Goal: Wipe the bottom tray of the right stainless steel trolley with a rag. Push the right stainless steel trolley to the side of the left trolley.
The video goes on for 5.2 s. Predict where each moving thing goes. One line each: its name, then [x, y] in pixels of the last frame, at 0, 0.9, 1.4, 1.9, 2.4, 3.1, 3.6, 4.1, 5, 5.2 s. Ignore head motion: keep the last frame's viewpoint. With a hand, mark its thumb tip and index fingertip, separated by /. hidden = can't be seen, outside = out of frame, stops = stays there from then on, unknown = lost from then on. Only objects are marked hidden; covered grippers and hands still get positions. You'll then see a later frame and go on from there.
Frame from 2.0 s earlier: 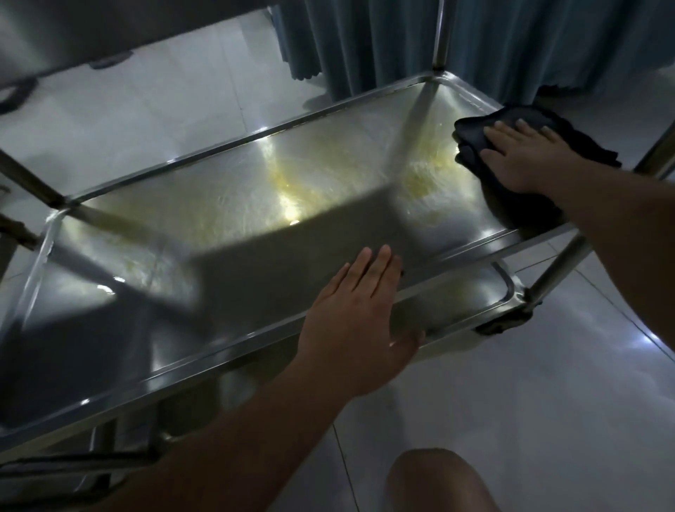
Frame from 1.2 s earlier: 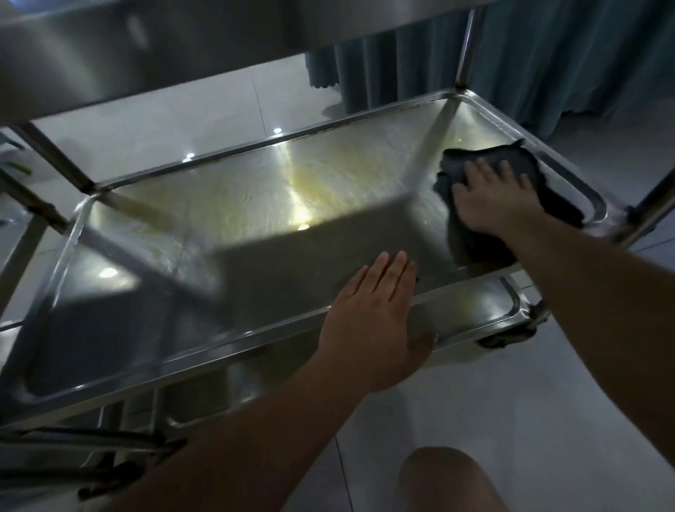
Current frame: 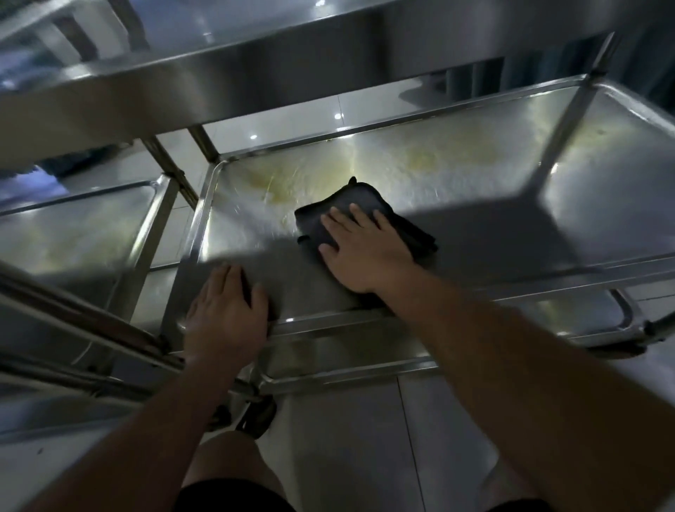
dark cleaning rag: [360, 230] [299, 243] [357, 237] [296, 273] [366, 293] outside hidden hidden hidden hidden
left hand: [258, 283]/[238, 271] [251, 278]/[231, 262] [248, 277]/[225, 260] [237, 274]/[212, 251] [252, 278]/[241, 262] [216, 465]/[216, 392] unknown
right hand: [323, 244]/[325, 216] [266, 255]/[263, 225] [310, 231]/[324, 202] [256, 302]/[253, 263] [359, 332]/[327, 297] outside unknown

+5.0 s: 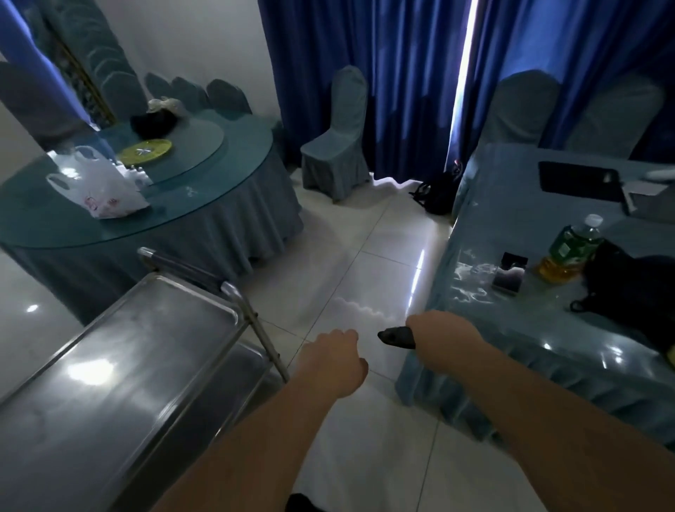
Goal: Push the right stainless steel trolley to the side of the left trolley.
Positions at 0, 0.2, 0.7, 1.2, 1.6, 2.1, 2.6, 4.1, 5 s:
dark cleaning rag: [402, 338] [392, 304] [350, 226] [305, 171] [243, 168] [169, 178] [94, 214] [52, 295] [69, 308]
left hand: [362, 355]/[353, 340] [350, 314]/[344, 304] [308, 231]/[304, 230] [265, 182]/[261, 188] [223, 186]/[216, 194] [153, 198]/[150, 206] [105, 235]/[101, 247] [97, 280]/[110, 289] [104, 279]/[114, 282]
right hand: [426, 342]/[419, 340] [412, 307]/[407, 305] [362, 226]/[360, 226] [311, 171]/[309, 171] [254, 163]/[251, 166] [178, 173]/[177, 176] [99, 207]/[98, 211] [46, 295]/[48, 294] [63, 311]/[66, 310]

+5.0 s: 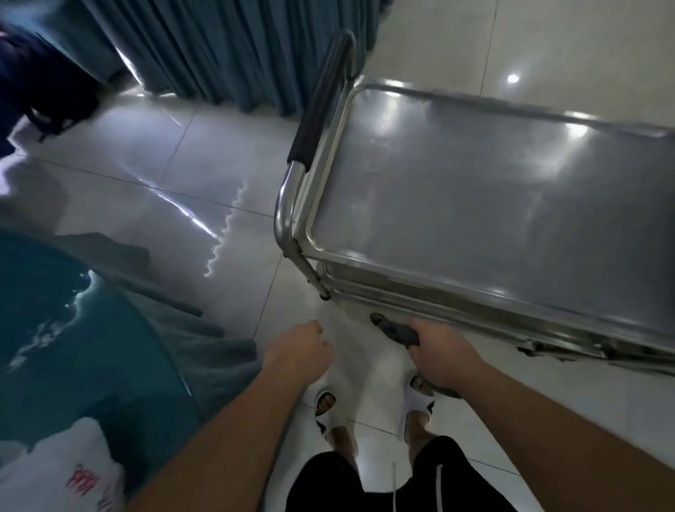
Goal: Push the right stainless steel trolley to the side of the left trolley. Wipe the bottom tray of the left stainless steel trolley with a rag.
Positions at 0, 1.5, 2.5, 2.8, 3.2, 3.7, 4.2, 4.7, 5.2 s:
dark cleaning rag: [404, 335] [409, 254] [352, 232] [368, 219] [348, 220] [349, 270] [397, 287] [464, 308] [524, 328]
left hand: [325, 342]/[320, 336] [314, 260]/[314, 263] [313, 260]/[314, 270] [313, 261]/[315, 271] [314, 260]/[317, 269] [312, 260]/[312, 264] [324, 285]/[306, 283] [409, 309]/[409, 303] [466, 329]/[475, 304]
right hand: [413, 338]/[408, 339] [389, 253]/[393, 235] [339, 242]/[334, 223] [355, 227]/[353, 208] [328, 223]/[332, 204] [329, 285]/[326, 264] [377, 299]/[375, 277] [443, 318]/[444, 293] [506, 332]/[508, 308]

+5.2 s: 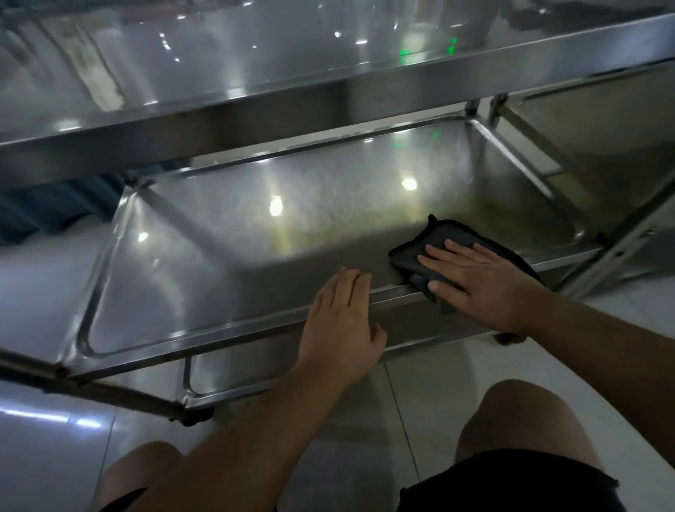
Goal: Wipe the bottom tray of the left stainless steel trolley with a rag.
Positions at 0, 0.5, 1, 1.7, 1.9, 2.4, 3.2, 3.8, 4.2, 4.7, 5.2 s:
dark cleaning rag: [456, 262] [541, 243] [472, 225] [443, 211] [482, 213] [398, 194] [337, 226] [342, 208] [360, 235] [254, 240] [304, 265]
left hand: [379, 322]/[366, 271] [423, 309]/[403, 251] [420, 318]/[399, 258] [411, 320]/[394, 264] [412, 322]/[395, 265] [411, 324]/[395, 265] [418, 320]/[399, 258] [196, 294]/[188, 273] [198, 297]/[189, 273] [188, 300]/[187, 271] [195, 298]/[192, 279]
right hand: [434, 282]/[419, 252] [522, 247]/[515, 223] [438, 224]/[436, 201] [410, 211]/[403, 191] [456, 222]/[443, 202] [368, 198]/[362, 179] [310, 238]/[298, 220] [306, 204]/[316, 186] [324, 235]/[329, 213] [218, 244]/[226, 222] [270, 274]/[269, 246]

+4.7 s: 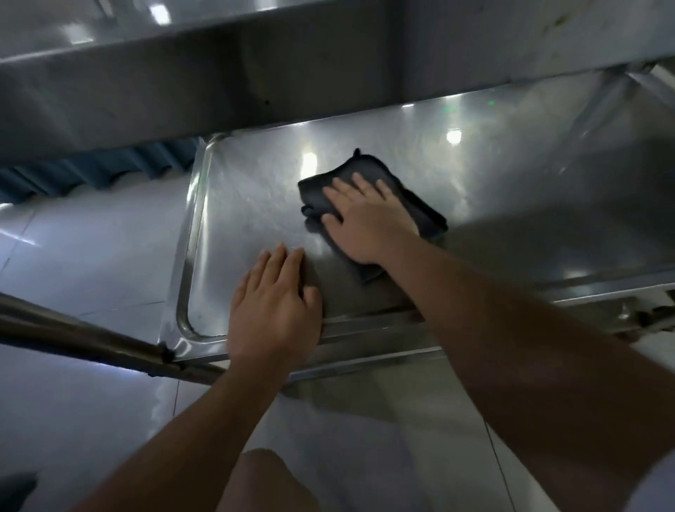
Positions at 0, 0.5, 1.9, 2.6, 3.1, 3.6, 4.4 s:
dark cleaning rag: [365, 211] [441, 248] outside [535, 396] [435, 354] [332, 326] [319, 308]
left hand: [306, 282]/[294, 245] [311, 279]/[299, 254] [574, 252]/[531, 223] [462, 366]/[465, 339] [353, 407]/[347, 386] [272, 425]/[264, 406] [250, 375]/[249, 382]
right hand: [327, 213]/[328, 186] [405, 257]/[393, 220] outside [525, 386]/[497, 373] [434, 343]/[423, 332] [328, 314]/[325, 300] [301, 313]/[300, 293]

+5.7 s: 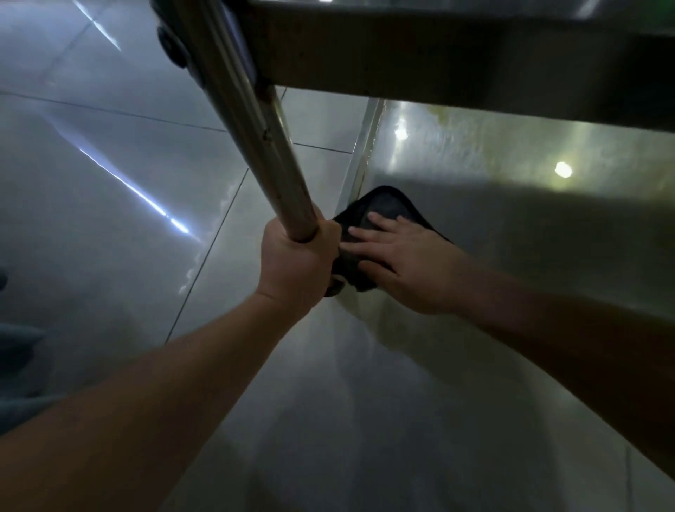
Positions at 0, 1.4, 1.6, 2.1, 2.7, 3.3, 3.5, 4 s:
dark cleaning rag: [380, 232] outside outside outside outside outside outside outside
left hand: [331, 229]/[323, 235] [636, 375]/[662, 318] outside outside outside outside outside [638, 331]/[611, 267]
right hand: [360, 258]/[340, 240] outside outside outside outside outside outside outside

